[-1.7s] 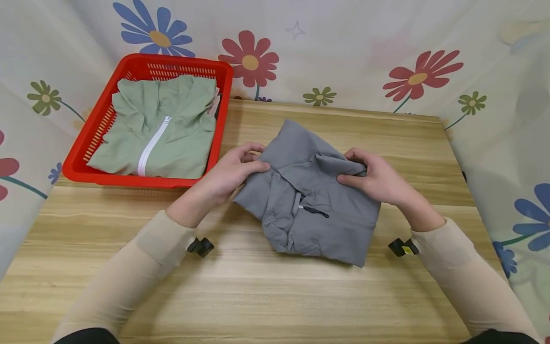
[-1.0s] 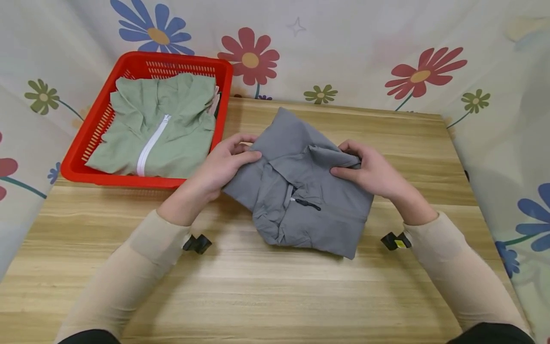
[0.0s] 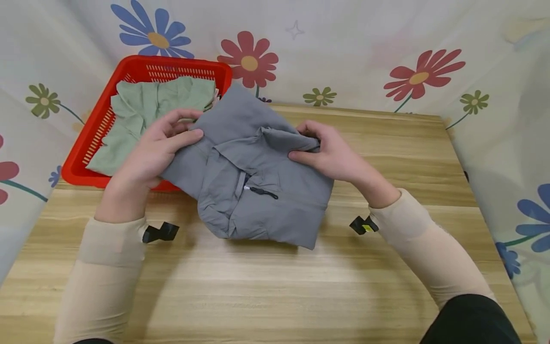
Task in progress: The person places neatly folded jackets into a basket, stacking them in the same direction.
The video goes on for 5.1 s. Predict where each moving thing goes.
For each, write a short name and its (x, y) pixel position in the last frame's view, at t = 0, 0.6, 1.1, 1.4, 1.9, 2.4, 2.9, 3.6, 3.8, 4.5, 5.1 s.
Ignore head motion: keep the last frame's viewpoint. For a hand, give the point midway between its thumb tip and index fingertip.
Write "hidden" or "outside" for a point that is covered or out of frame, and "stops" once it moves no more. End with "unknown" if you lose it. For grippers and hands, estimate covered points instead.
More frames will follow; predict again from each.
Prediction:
folded gray jacket: (253, 170) (247, 173) (251, 178) (256, 181) (260, 181) (255, 177) (249, 173) (250, 174) (250, 174) (246, 172) (239, 168)
left hand: (203, 125) (196, 130) (203, 136) (208, 138) (210, 137) (204, 134) (199, 129) (201, 130) (200, 131) (198, 127) (188, 124)
right hand: (285, 150) (277, 152) (278, 155) (282, 157) (285, 156) (280, 153) (276, 150) (277, 151) (277, 152) (275, 149) (268, 145)

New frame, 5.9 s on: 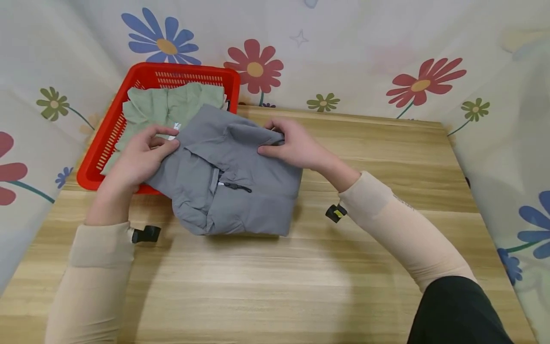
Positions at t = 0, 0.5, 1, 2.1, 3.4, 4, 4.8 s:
folded gray jacket: (228, 172) (229, 179) (229, 177) (213, 169) (218, 160) (208, 146) (198, 165)
left hand: (176, 138) (180, 144) (179, 142) (161, 142) (154, 131) (142, 110) (142, 136)
right hand: (255, 145) (262, 157) (260, 152) (246, 140) (263, 130) (255, 116) (248, 136)

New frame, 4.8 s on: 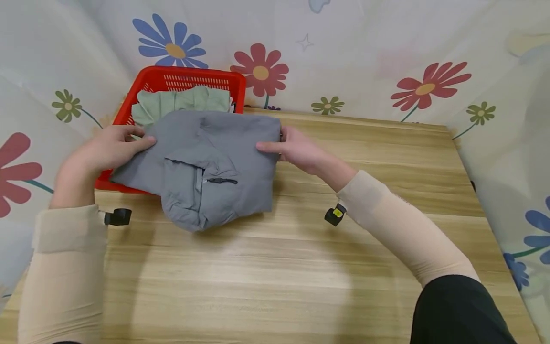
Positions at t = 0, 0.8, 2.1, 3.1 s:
folded gray jacket: (205, 166) (203, 149) (159, 115) (170, 133)
left hand: (150, 138) (133, 140) unknown
right hand: (253, 138) (253, 113) (226, 90) (197, 147)

